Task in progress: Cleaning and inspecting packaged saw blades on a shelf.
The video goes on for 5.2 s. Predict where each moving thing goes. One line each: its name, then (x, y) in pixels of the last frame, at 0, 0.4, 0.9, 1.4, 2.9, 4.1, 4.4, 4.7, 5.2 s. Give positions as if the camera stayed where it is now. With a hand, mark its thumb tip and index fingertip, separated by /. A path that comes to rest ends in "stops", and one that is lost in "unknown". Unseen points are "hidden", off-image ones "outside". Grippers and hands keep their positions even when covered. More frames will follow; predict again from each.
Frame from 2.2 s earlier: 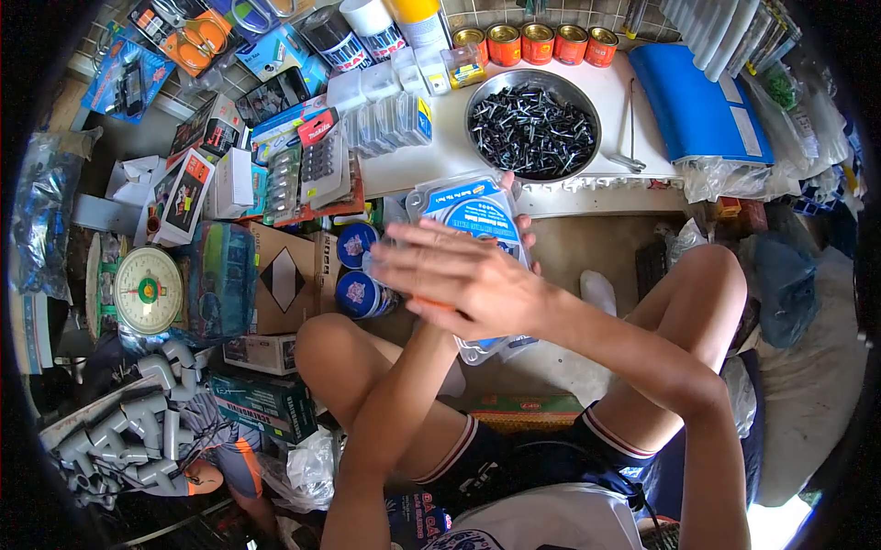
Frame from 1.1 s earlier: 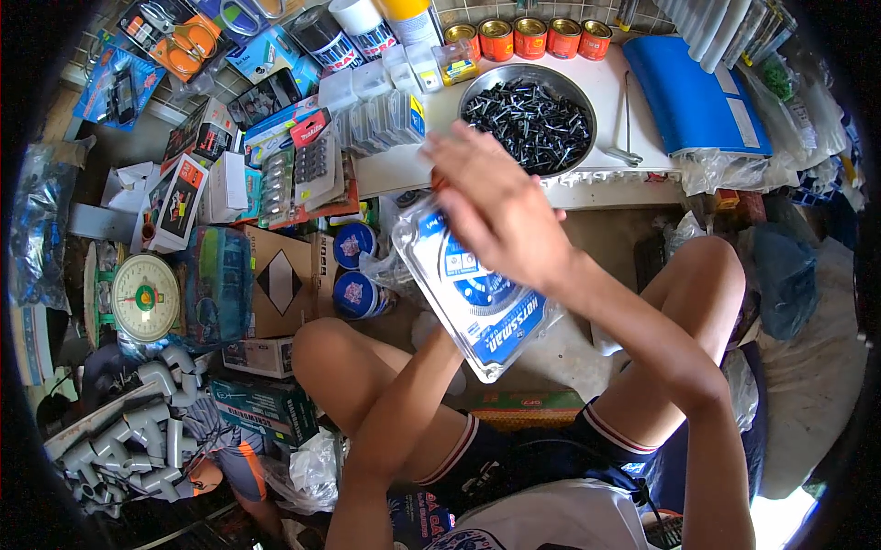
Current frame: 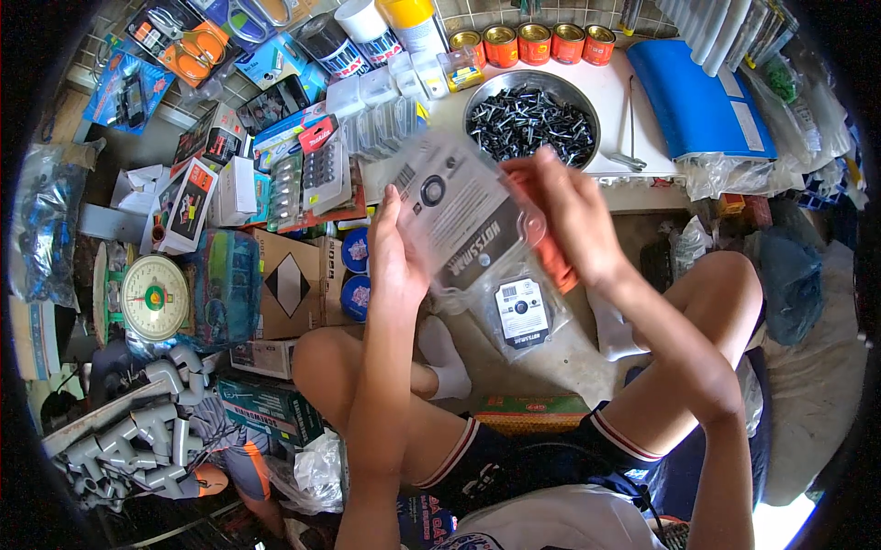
blue Hotssman saw blade package: (452, 209) (422, 207) (460, 211) (466, 229) (502, 236) (474, 242) (482, 251) (492, 263) (467, 242)
orange cloth: (546, 241) (528, 265) (439, 231) (460, 232) (436, 219) (502, 165) (530, 196) (490, 195) (475, 188)
left hand: (388, 184)/(414, 175) (361, 200)/(430, 164) (423, 213)/(456, 192) (433, 238)/(469, 215) (506, 229)/(516, 200) (431, 196)/(485, 176) (427, 198)/(482, 177) (442, 203)/(489, 173) (405, 205)/(462, 169)
right hand: (532, 156)/(504, 181) (500, 232)/(508, 235) (444, 292)/(430, 270) (453, 275)/(428, 242) (431, 299)/(401, 270) (485, 158)/(478, 127) (500, 147)/(492, 156) (467, 192)/(466, 163) (478, 198)/(470, 165)

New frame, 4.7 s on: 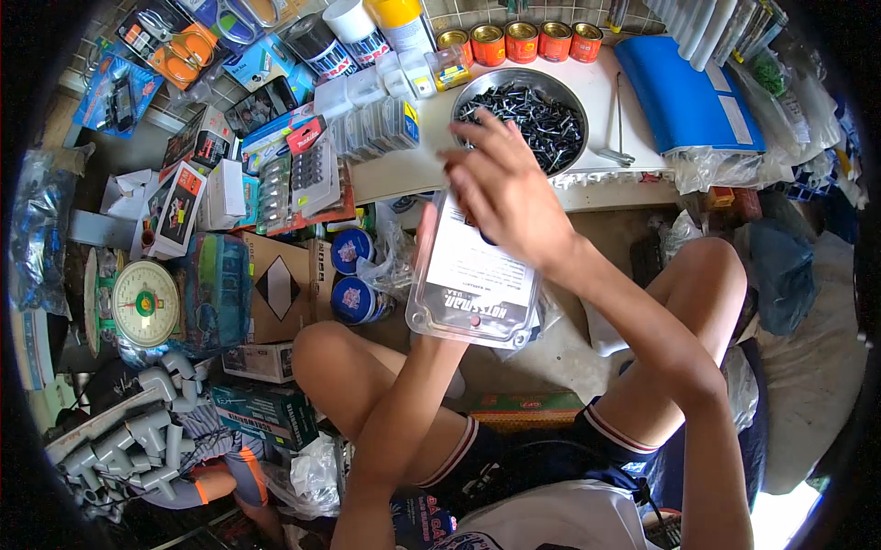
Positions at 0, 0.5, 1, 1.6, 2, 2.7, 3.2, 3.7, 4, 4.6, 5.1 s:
blue Hotssman saw blade package: (479, 261) (453, 240) (480, 250) (453, 248) (443, 242) (498, 252) (497, 267) (473, 281) (509, 345) (503, 333) (515, 302)
orange cloth: (475, 192) (459, 186) hidden hidden hidden hidden hidden (615, 145) (675, 123) (660, 124) (649, 125)
left hand: (427, 203)/(474, 171) (390, 205)/(446, 167) (414, 203)/(471, 165) (387, 205)/(450, 167) (409, 211)/(451, 177) (488, 227)/(492, 195) (486, 270)/(513, 211) (453, 233)/(537, 229) (504, 292)/(513, 294) (480, 320)/(480, 320) (488, 297)/(487, 293)
right hand: (451, 191)/(450, 161) (463, 196)/(454, 163) (458, 195)/(451, 168) (450, 226)/(429, 193) (447, 258)/(414, 230) (445, 306)/(407, 273) (473, 200)/(451, 166) (606, 85)/(602, 89) (661, 88)/(653, 89) (647, 111)/(641, 129) (640, 116)/(639, 137)

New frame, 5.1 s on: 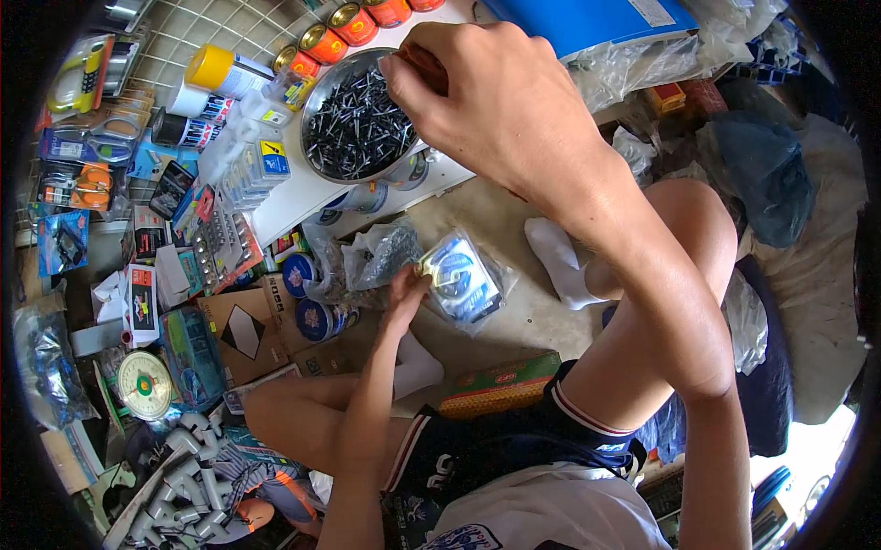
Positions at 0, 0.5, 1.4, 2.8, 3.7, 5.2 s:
blue Hotssman saw blade package: (461, 279) (468, 285) (471, 286) (267, 203) (322, 152) (300, 178)
stack of Hotssman saw blade packages: hidden hidden hidden (234, 215) (331, 218) (278, 192)
orange cloth: (424, 69) (409, 90) (382, 106) (326, 91) (346, 47) (346, 47)
left hand: (431, 282)/(429, 278) (463, 329)/(461, 312) (464, 299)/(459, 296) (248, 232)/(249, 209) (267, 221)/(314, 188) (287, 226)/(295, 195)
right hand: (407, 65)/(444, 83) (399, 83)/(439, 97) (387, 106)/(424, 113) (311, 79)/(332, 65) (325, 31)/(322, 37) (322, 106)/(326, 86)

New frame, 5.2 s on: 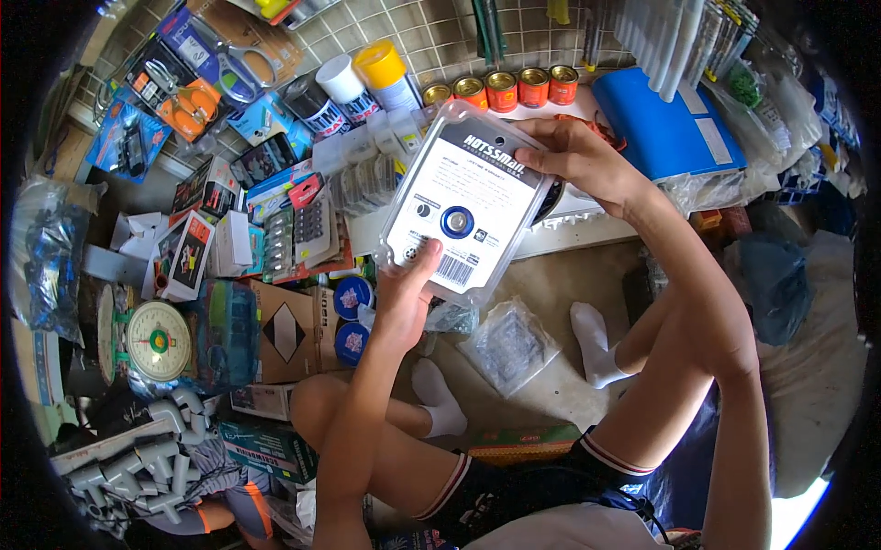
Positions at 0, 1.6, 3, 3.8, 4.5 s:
blue Hotssman saw blade package: (461, 206) (404, 194) (501, 242) (516, 281) (513, 278)
stack of Hotssman saw blade packages: (457, 210) (401, 196) (503, 245) (512, 284) (507, 280)
metal display hook: hidden (628, 161) (580, 158) (523, 180) (488, 217)
left hand: (435, 243)/(437, 220) (391, 234)/(372, 210) (483, 287)/(477, 265) (467, 288)/(462, 245) (465, 283)/(484, 244)
right hand: (516, 158)/(506, 141) (614, 151)/(627, 165) (601, 125)/(598, 153) (516, 187)/(540, 197) (594, 283)/(538, 203)

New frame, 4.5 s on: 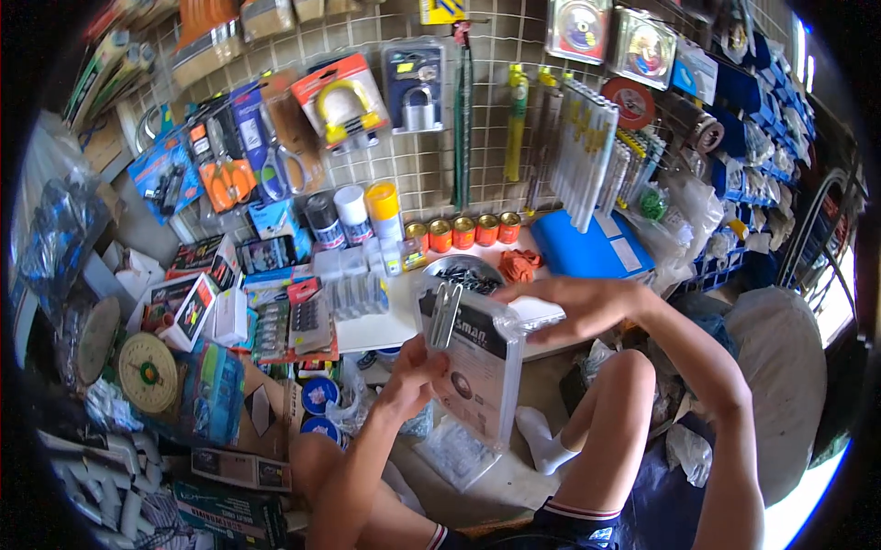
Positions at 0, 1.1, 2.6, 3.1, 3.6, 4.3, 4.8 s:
blue Hotssman saw blade package: (471, 364) (520, 60) (512, 21) stops
stack of Hotssman saw blade packages: (467, 366) (516, 61) (512, 21) stops
metal display hook: (461, 311) outside outside hidden hidden hidden hidden
left hand: (443, 357)/(453, 336) (459, 337)/(476, 333) (443, 329)/(454, 320) (446, 328)/(457, 321) (452, 337)/(459, 331) (467, 343)/(473, 340) (475, 344)/(482, 342)
right hand: (527, 341)/(491, 303) (650, 7)/(661, 9) outside outside outside (638, 12)/(635, 5) outside

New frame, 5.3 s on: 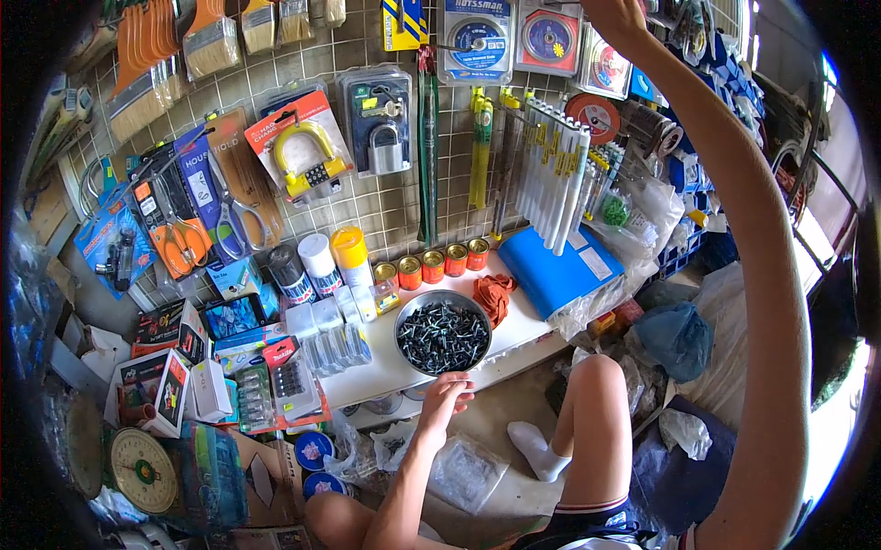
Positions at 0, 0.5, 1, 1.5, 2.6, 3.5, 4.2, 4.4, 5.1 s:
stack of diamond saw blade cases: (548, 39) (567, 49) (643, 72) (577, 321) (429, 348) (404, 359) (434, 332) stops
metal display hook with price tag: hidden (597, 17) (686, 37) (661, 264) (403, 303) (511, 302) (515, 272) (514, 269) (560, 257)
right hand: (585, 1)/outside (623, 31)/(612, 19) (724, 90)/(716, 67) (697, 287)/(696, 280) (483, 317)/(457, 294) (482, 317)/(473, 319) (530, 282)/(531, 281) (527, 281)/(528, 280) (568, 264)/(565, 258)

